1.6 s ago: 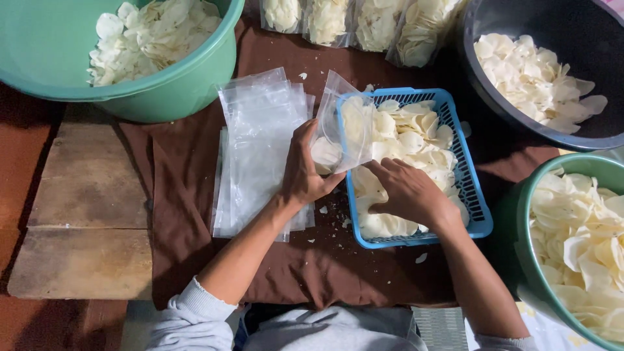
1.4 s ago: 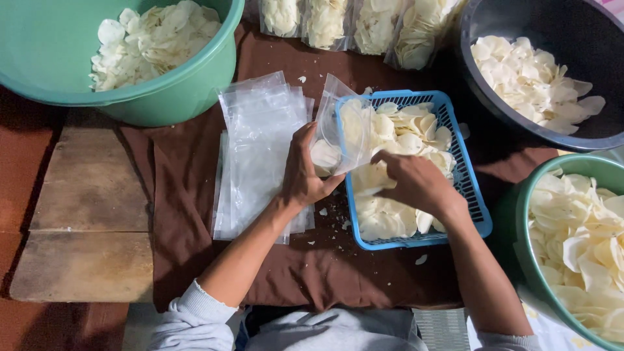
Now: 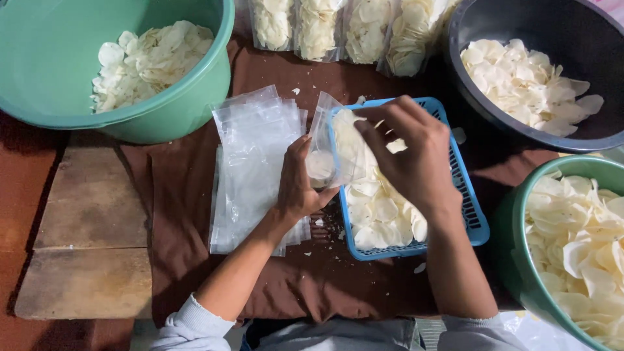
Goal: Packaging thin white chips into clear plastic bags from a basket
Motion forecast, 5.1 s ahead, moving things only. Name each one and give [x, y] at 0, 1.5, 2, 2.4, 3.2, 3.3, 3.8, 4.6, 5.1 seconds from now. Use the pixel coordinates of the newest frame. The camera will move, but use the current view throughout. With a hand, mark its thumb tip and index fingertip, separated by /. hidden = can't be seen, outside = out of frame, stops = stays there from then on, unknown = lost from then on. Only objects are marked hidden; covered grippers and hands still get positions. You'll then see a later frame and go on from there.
clear plastic bag: [333, 144] [330, 144] [332, 143] [319, 143] [329, 143] stops
thin white chip: hidden [347, 133] [321, 163] [317, 159] hidden hidden hidden hidden hidden
thin white chip: hidden hidden hidden hidden [384, 134] [382, 139] [347, 130] [319, 159] [321, 159]
left hand: [343, 180]/[315, 140] [344, 181]/[313, 141] [342, 182]/[313, 140] [339, 175]/[298, 137] [342, 178]/[309, 138] stops
right hand: [363, 119]/[359, 114] [357, 120]/[353, 112] [361, 126]/[358, 110] [407, 118]/[405, 104] [397, 143]/[393, 130] [396, 139]/[392, 131] [362, 127]/[365, 117] [368, 156]/[365, 148] [383, 106]/[394, 89]

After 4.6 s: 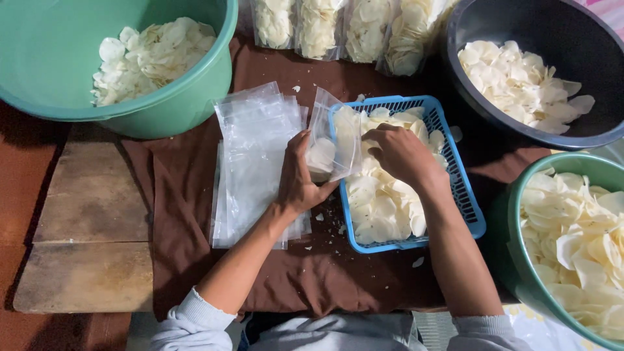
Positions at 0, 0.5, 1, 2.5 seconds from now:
thin white chip: hidden [392, 106] [322, 155] hidden
right hand: [370, 151]/[366, 142] [386, 100]/[397, 82] [362, 109]/[358, 98] [404, 177]/[404, 144]

